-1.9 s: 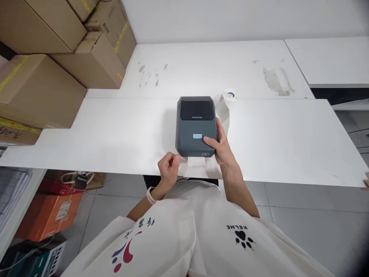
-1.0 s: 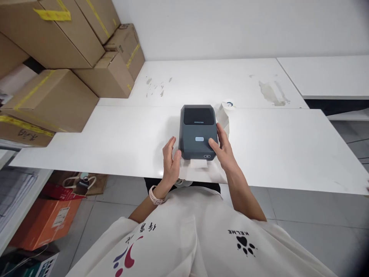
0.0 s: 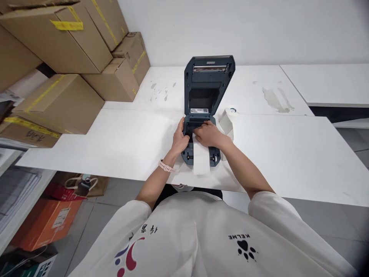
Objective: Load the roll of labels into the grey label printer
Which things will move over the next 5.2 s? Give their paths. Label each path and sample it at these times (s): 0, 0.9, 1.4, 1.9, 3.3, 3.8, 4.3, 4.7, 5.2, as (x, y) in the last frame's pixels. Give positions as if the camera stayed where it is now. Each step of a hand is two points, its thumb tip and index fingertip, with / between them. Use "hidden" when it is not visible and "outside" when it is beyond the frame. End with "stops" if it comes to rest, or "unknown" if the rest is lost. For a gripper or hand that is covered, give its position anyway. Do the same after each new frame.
grey label printer: (202, 119) (201, 119) (201, 119) (201, 118) (200, 118) (201, 121) (201, 138) stops
large white label roll: (231, 113) (231, 113) (233, 114) (219, 117) (199, 133) stops
small white label roll: (199, 135) (259, 144) (245, 136) stops
left hand: (189, 136)/(184, 117) (189, 138)/(184, 118) (188, 138)/(181, 119) (188, 138)/(180, 119) (196, 143)/(183, 129) (187, 148)/(177, 136) unknown
right hand: (196, 134)/(195, 133) (255, 151)/(254, 143) (234, 122)/(235, 108) (214, 131)/(207, 119) (204, 156)/(197, 148) (252, 61)/(225, 67) (212, 149)/(219, 134) (211, 150)/(217, 134) (211, 146)/(221, 130)

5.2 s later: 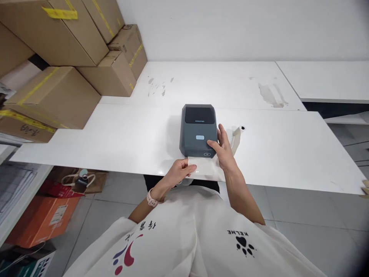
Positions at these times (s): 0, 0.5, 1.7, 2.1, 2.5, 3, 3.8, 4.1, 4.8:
grey label printer: (199, 131) (199, 130) (199, 112) stops
large white label roll: (198, 125) (198, 125) (198, 125) (196, 124) (241, 105) (229, 109) stops
small white label roll: (242, 129) (242, 129) (242, 129) (242, 129) (242, 129) (242, 129) (196, 128) stops
left hand: (199, 165)/(189, 172) (182, 147)/(179, 136) (185, 132)/(185, 118) (185, 132)/(186, 118) (185, 132)/(184, 118) (185, 132)/(185, 118) (186, 132)/(185, 118) (191, 128)/(184, 116) (193, 128)/(185, 117)
right hand: (208, 138)/(218, 123) (206, 139)/(219, 118) (207, 92)/(208, 80) (193, 134)/(188, 120) (236, 119)/(230, 94) (239, 113)/(239, 104) (196, 129)/(189, 123) (197, 151)/(191, 141) (225, 114)/(223, 92)

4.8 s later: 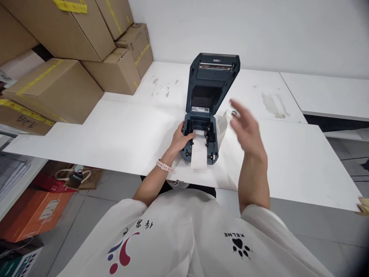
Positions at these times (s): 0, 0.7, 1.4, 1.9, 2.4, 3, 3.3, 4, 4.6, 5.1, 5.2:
grey label printer: (202, 115) (201, 135) (205, 135) (204, 137) (200, 135) (204, 129) (203, 117) (202, 116) (202, 115) (202, 114) (202, 110)
large white label roll: (232, 116) (232, 116) (232, 116) (232, 116) (232, 116) (232, 116) (232, 116) (232, 116) (232, 116) (232, 109) (215, 117)
small white label roll: (199, 133) (199, 133) (199, 133) (199, 133) (199, 133) (199, 133) (199, 133) (212, 134) (239, 144) stops
left hand: (195, 132)/(187, 120) (189, 137)/(181, 126) (184, 150)/(181, 153) (201, 164)/(200, 174) (200, 164)/(196, 176) (182, 137)/(182, 133) (192, 135)/(187, 119) (186, 136)/(187, 118) stops
right hand: (229, 122)/(229, 100) (211, 144)/(213, 131) (210, 146)/(207, 142) (211, 148)/(204, 144) (204, 151)/(202, 144) (225, 129)/(245, 105) unknown

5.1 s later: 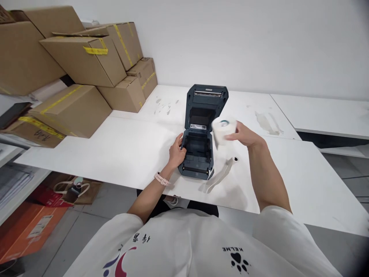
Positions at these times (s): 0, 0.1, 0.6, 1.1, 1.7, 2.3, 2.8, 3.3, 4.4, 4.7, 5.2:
grey label printer: (199, 132) (198, 129) (199, 133) (198, 133) (199, 133) (198, 149) (198, 152) (197, 152) (199, 149) (199, 135) (200, 132)
large white label roll: (224, 129) (209, 136) (196, 147) stops
left hand: (184, 152)/(183, 134) (184, 152)/(182, 135) (183, 152)/(183, 135) (185, 149)/(184, 137) (188, 154)/(183, 143) (175, 159)/(173, 151) (187, 162)/(183, 151) (184, 177)/(181, 185) (181, 161)/(180, 145) (186, 150)/(181, 136) (183, 150)/(184, 145)
right hand: (226, 137)/(219, 129) (210, 146)/(205, 131) (194, 155)/(191, 144) (189, 176)/(186, 161) (214, 138)/(213, 121) (230, 139)/(217, 132) (205, 163)/(214, 149) (205, 164)/(214, 150) (220, 160)/(224, 144) (215, 126)/(232, 107) (192, 147)/(191, 134)

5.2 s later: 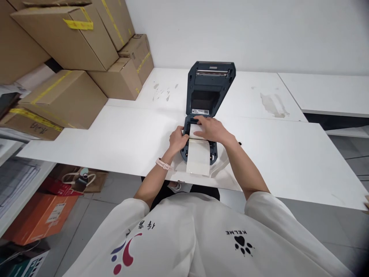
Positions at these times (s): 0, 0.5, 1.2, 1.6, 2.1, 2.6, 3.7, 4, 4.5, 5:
grey label printer: (202, 116) (201, 117) (201, 117) (202, 116) (201, 116) (201, 117) (202, 136) stops
large white label roll: (198, 131) (228, 121) (231, 122) stops
small white label roll: (240, 144) (240, 144) (240, 144) (239, 143) (199, 137) (198, 136) hidden hidden hidden hidden
left hand: (185, 136)/(186, 130) (186, 136)/(186, 130) (186, 136)/(186, 129) (186, 136)/(186, 129) (188, 135)/(185, 129) (194, 133)/(180, 125) (179, 141)/(173, 134) (193, 144)/(178, 133) (190, 160)/(190, 173) (197, 164)/(195, 175)
right hand: (195, 132)/(193, 118) (224, 134)/(218, 108) (243, 135)/(244, 121) (232, 148)/(225, 139) (202, 141)/(194, 137) (202, 158)/(193, 153) (220, 136)/(208, 131) (209, 150)/(202, 140) (209, 150)/(205, 138) (201, 152)/(199, 145)

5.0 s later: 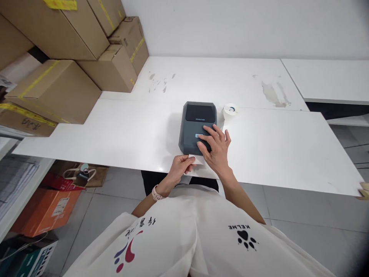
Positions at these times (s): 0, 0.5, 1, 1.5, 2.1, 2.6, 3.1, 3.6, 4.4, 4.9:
grey label printer: (198, 129) (200, 120) (201, 106) (200, 109) stops
large white label roll: (230, 112) (230, 112) (230, 112) (230, 112) (230, 112) (245, 102) (198, 121) stops
small white label roll: hidden (197, 129) (196, 126) (223, 131) (242, 127) (242, 127) (242, 127) (242, 127) (242, 127) hidden
left hand: (195, 157)/(193, 168) (181, 131)/(180, 127) (184, 129)/(184, 112) (183, 128)/(185, 115) (183, 129)/(177, 109) (184, 129)/(178, 111) (184, 129)/(178, 111) (184, 128)/(182, 113) (189, 135)/(180, 124) (192, 146)/(180, 132)
right hand: (200, 144)/(198, 137) (215, 105)/(232, 68) (200, 114)/(194, 114) (222, 139)/(212, 131) (235, 122)/(239, 106) (248, 95)/(234, 94) (190, 132)/(190, 117) (190, 153)/(185, 140) (188, 154)/(185, 143) (243, 47)/(236, 36)

